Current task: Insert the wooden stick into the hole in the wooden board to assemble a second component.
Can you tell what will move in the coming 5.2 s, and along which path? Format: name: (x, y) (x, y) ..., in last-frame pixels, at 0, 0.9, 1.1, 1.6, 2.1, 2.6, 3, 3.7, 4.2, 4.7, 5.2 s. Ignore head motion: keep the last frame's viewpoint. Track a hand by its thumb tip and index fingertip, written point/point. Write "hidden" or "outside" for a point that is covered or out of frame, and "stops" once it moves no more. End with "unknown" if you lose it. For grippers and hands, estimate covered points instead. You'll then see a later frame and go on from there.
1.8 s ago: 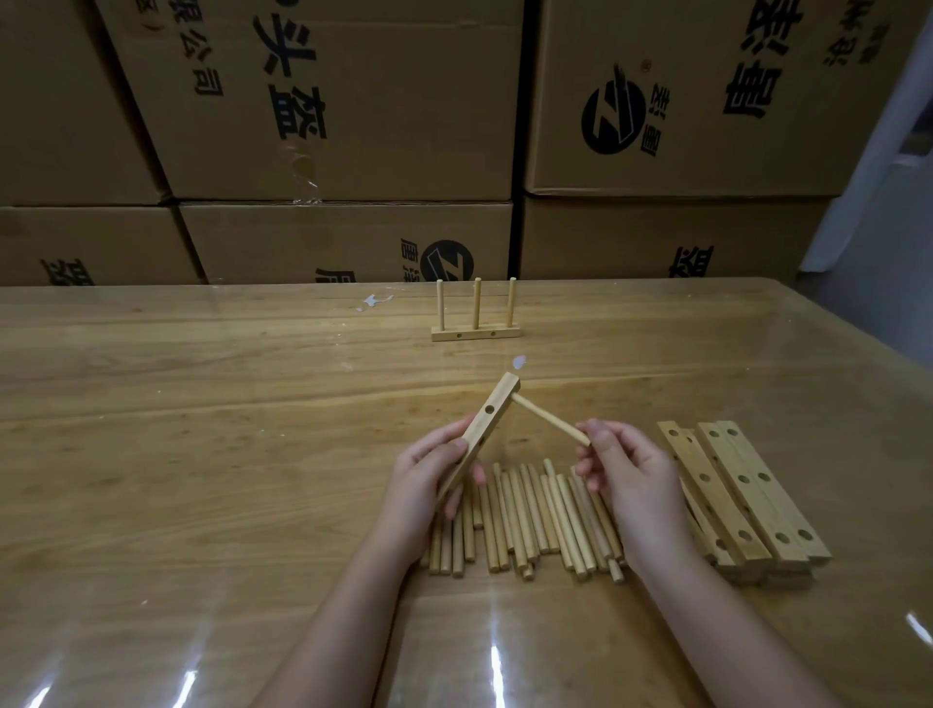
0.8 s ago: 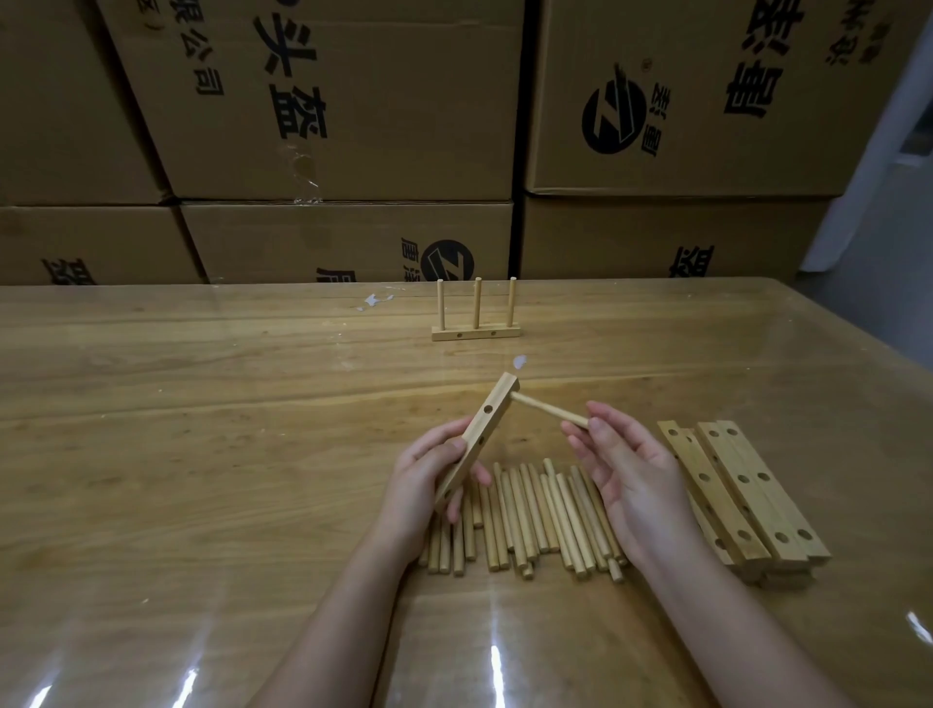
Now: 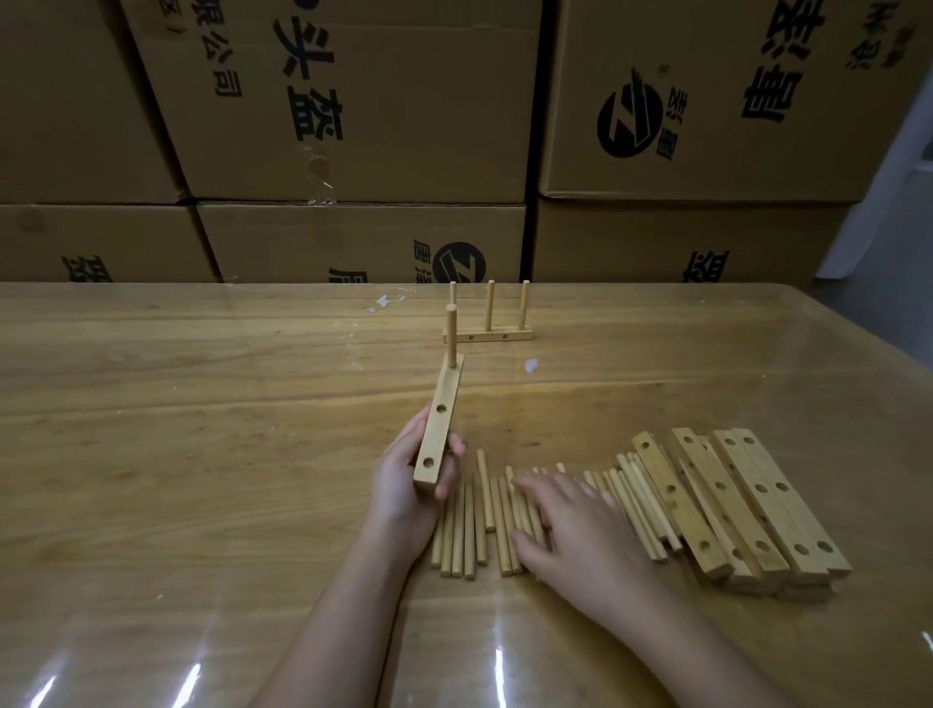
wooden board with holes: (439, 419) (478, 441) (495, 456) (518, 472) (521, 480) (517, 479) (510, 462) (497, 448) (496, 444) (487, 439) (489, 441)
wooden stick: (452, 336) (447, 352) (443, 370) (482, 381) (498, 393) (497, 392) (472, 379) (450, 370) (447, 370) stops
wooden stick: hidden (611, 439) (594, 438) (567, 449) (573, 446) (547, 433) (527, 411) (505, 391) stops
left hand: (427, 424)/(451, 408) (486, 446)/(480, 412) (501, 461)/(494, 430) (504, 466)/(514, 448) (512, 475)/(519, 459) (507, 477)/(518, 452) (500, 457)/(507, 440) (493, 450)/(494, 428) (486, 445)/(490, 424) (477, 441)/(482, 417) (478, 443)/(483, 420)
right hand: (506, 520)/(506, 459) (588, 443)/(576, 438) (589, 441)/(559, 434) (561, 451)/(547, 439) (563, 448)/(550, 448) (534, 433)/(526, 437) (547, 410)/(530, 396) (544, 483)/(541, 463) (601, 430)/(590, 420) (588, 438)/(581, 429) (583, 434)/(581, 432)

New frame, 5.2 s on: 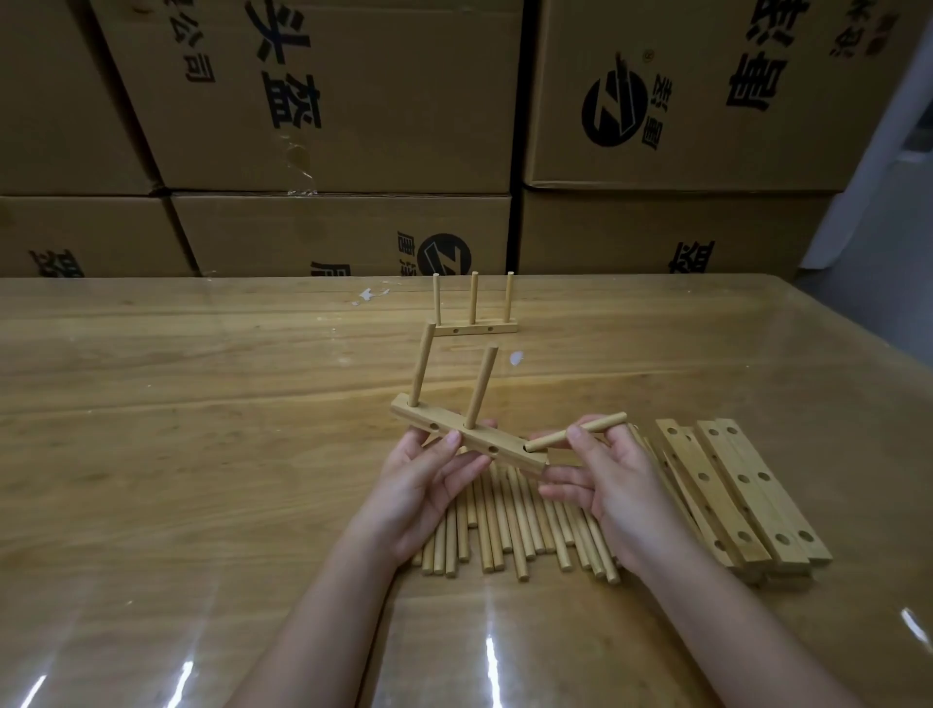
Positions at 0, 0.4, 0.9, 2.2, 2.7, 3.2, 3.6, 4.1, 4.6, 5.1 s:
wooden stick: (423, 365) (425, 368) (433, 368) (445, 369) (447, 369) (448, 370) (431, 367) (437, 369) (439, 371) (423, 367)
wooden stick: (481, 387) (486, 390) (492, 392) (503, 397) (506, 399) (507, 401) (492, 391) (498, 395) (500, 394) (486, 386)
wooden stick: (576, 431) (581, 429) (580, 426) (564, 427) (568, 428) (571, 430) (559, 415) (561, 418) (560, 418) (549, 402)
left hand: (459, 437)/(466, 413) (463, 438)/(469, 415) (465, 439)/(471, 416) (472, 443)/(475, 418) (473, 447)/(478, 418) (475, 446)/(478, 419) (468, 441)/(475, 416) (471, 445)/(477, 419) (472, 447)/(477, 422) (463, 439)/(469, 412)
right hand: (566, 427)/(565, 425) (567, 428)/(566, 421) (565, 427)/(567, 418) (551, 438)/(544, 430) (551, 440)/(550, 437) (553, 442)/(554, 440) (543, 442)/(525, 431) (547, 444)/(530, 438) (545, 444)/(534, 441) (523, 459)/(527, 424)

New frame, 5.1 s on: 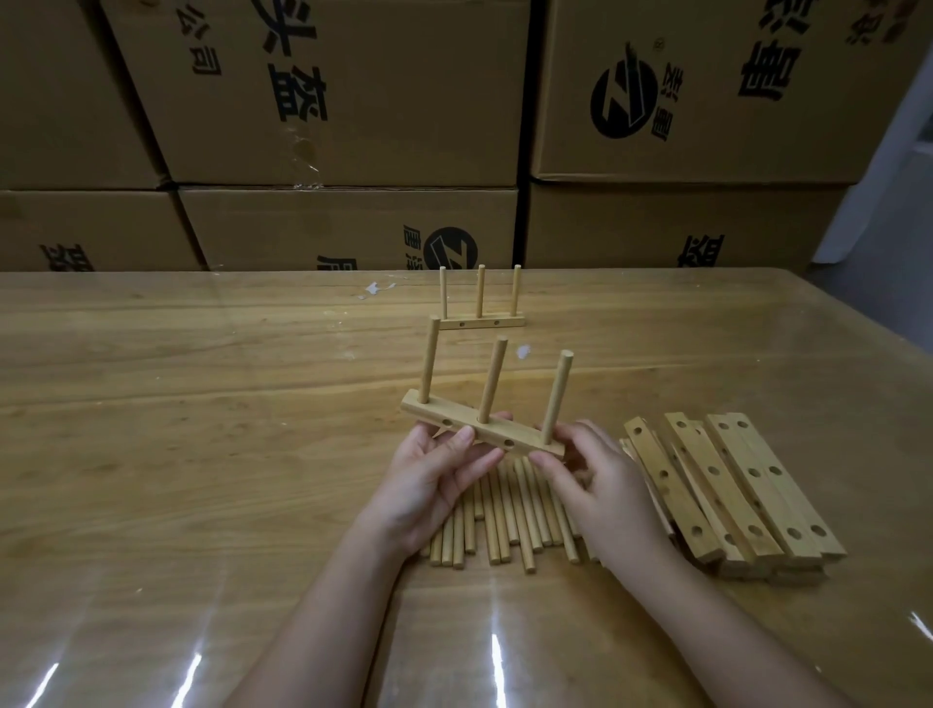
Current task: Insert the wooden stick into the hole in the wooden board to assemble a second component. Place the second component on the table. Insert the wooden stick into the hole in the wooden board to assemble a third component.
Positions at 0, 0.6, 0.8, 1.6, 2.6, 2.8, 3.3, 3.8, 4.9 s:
wooden board with holes: (484, 425) (500, 437) (503, 441) (513, 425) (476, 333) (477, 332) stops
wooden stick: (430, 359) (435, 378) (440, 382) (460, 374) (434, 307) (439, 305) (441, 301) stops
wooden stick: (493, 380) (499, 388) (501, 392) (519, 382) (474, 304) (476, 303) (478, 301) stops
wooden stick: (557, 396) (561, 388) (563, 391) (578, 385) (509, 299) (511, 299) stops
wooden board with holes: (674, 489) (674, 489) (674, 489) (674, 489) (674, 489) (674, 489) (674, 489) (674, 489) (651, 449)
left hand: (470, 432)/(476, 406) (433, 415)/(436, 393) (438, 424)/(446, 411) (448, 428)/(454, 398) (439, 334)/(427, 322) (441, 332)/(428, 324) (444, 330)/(431, 324) (481, 340)/(488, 346) (501, 455)/(511, 462)
right hand: (530, 452)/(535, 418) (557, 439)/(554, 412) (560, 439)/(555, 414) (570, 439)/(575, 402) (565, 446)/(551, 448) (565, 446)/(551, 448) (566, 445)/(551, 448) (595, 425)/(578, 413) (637, 433)/(655, 442)

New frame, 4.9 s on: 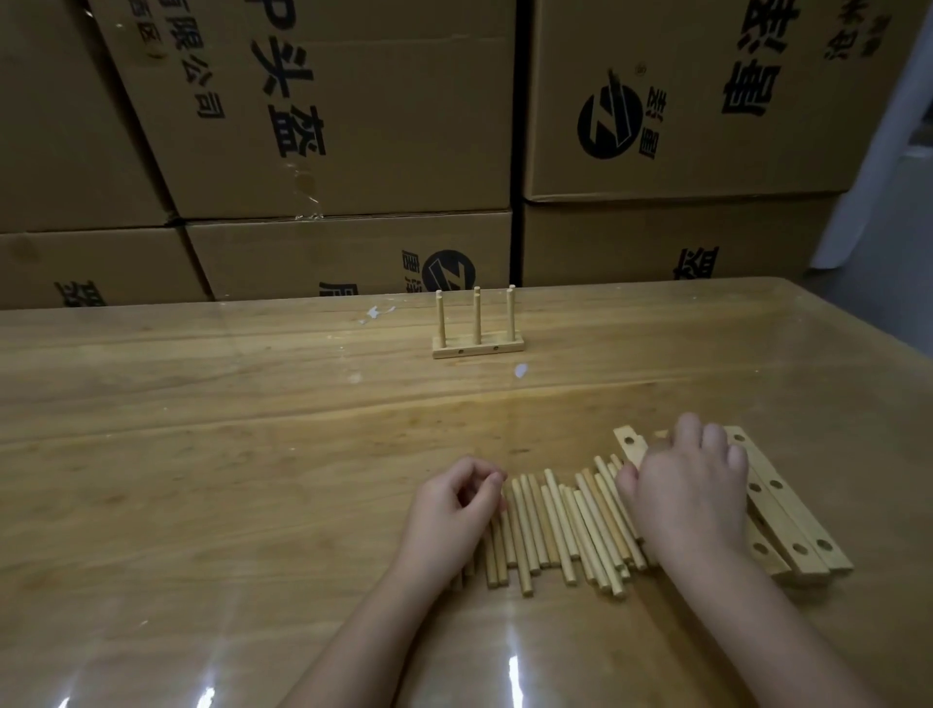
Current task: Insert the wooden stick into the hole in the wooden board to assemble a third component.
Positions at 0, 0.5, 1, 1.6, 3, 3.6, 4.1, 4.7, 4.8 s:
wooden board with holes: (646, 467) (571, 472) (465, 452) (465, 453) (485, 469) (489, 481) (485, 474) (482, 483) (484, 483)
left hand: (497, 477)/(507, 485) (517, 484)/(530, 487) (461, 444)/(483, 455) (463, 440)/(483, 454) (480, 459)/(494, 426) (488, 466)/(506, 435) (497, 480)/(499, 433) (497, 486)/(503, 440) (499, 486)/(504, 439)
right hand: (631, 451)/(650, 460) (581, 430)/(563, 440) (557, 462)/(563, 435) (568, 489)/(562, 463) (583, 449)/(567, 415) (589, 452)/(576, 422) (579, 455)/(569, 430) stops

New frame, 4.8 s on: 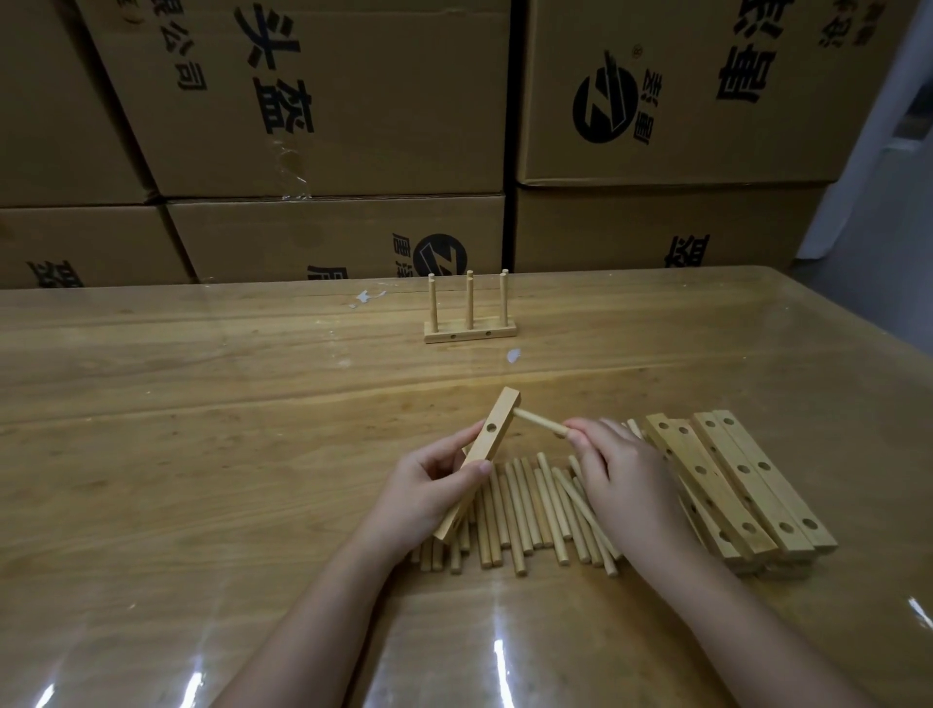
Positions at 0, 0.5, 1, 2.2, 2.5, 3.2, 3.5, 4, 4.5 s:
wooden board with holes: (478, 464) (478, 460) (451, 454) (453, 453) (457, 457) (441, 449) (398, 433) (405, 432) (420, 417)
wooden stick: (547, 423) (548, 417) (485, 362) (516, 380) (527, 393) (489, 361) (393, 344) (401, 341) (345, 372)
wooden stick: hidden hidden hidden (502, 444) (507, 449) (480, 413) (381, 378) (391, 378) (407, 364)
left hand: (493, 467)/(498, 421) (491, 460)/(496, 412) (453, 431)/(470, 419) (454, 432)/(473, 425) (456, 435)/(477, 426) (437, 425)/(465, 422) (405, 426)/(430, 409) (403, 419)/(433, 407) (425, 424)/(438, 424)
right hand: (573, 432)/(558, 416) (569, 420)/(556, 398) (544, 476)/(545, 447) (549, 470)/(528, 443) (543, 468)/(525, 444) (598, 410)/(587, 370) (563, 455)/(564, 425) (563, 456)/(564, 441) (571, 423)/(561, 452)

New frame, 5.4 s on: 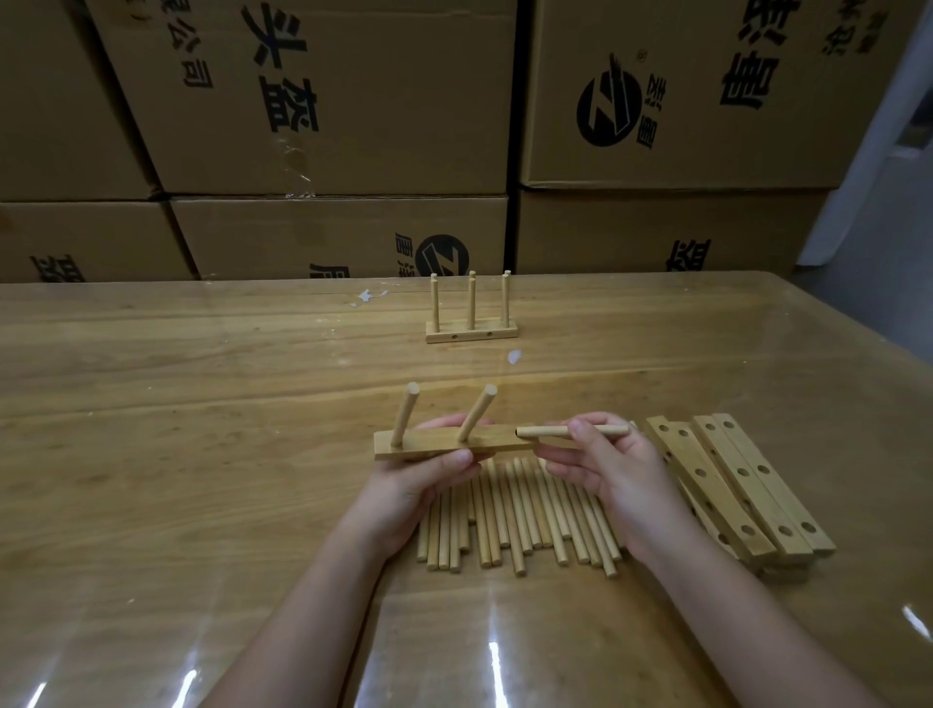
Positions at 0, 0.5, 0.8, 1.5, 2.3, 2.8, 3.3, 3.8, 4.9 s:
wooden board with holes: (465, 441) (468, 444) (464, 450) (468, 453) (472, 456) (490, 470) (485, 464) (458, 442) (470, 384)
wooden stick: (405, 415) (419, 409) (437, 406) (433, 380) (442, 386) (481, 410) (465, 404) (402, 381) (429, 340)
wooden stick: (477, 413) (487, 412) (499, 421) (494, 405) (503, 413) (531, 446) (526, 433) (470, 394) (477, 346)
wooden stick: (573, 431) (572, 433) (569, 440) (554, 426) (563, 435) (580, 474) (573, 466) (538, 403) (523, 346)
left hand: (473, 456)/(481, 414) (477, 457)/(481, 422) (476, 468)/(481, 434) (480, 455)/(487, 430) (488, 461)/(494, 432) (506, 489)/(511, 456) (502, 474)/(507, 441) (471, 447)/(475, 418) (421, 387)/(417, 367)
right hand: (569, 425)/(559, 423) (564, 425)/(559, 430) (557, 433)/(559, 444) (546, 437)/(538, 436) (570, 422)/(576, 373) (559, 423)/(544, 408) (552, 427)/(550, 381) (526, 463)/(528, 433) (563, 443)/(566, 407)

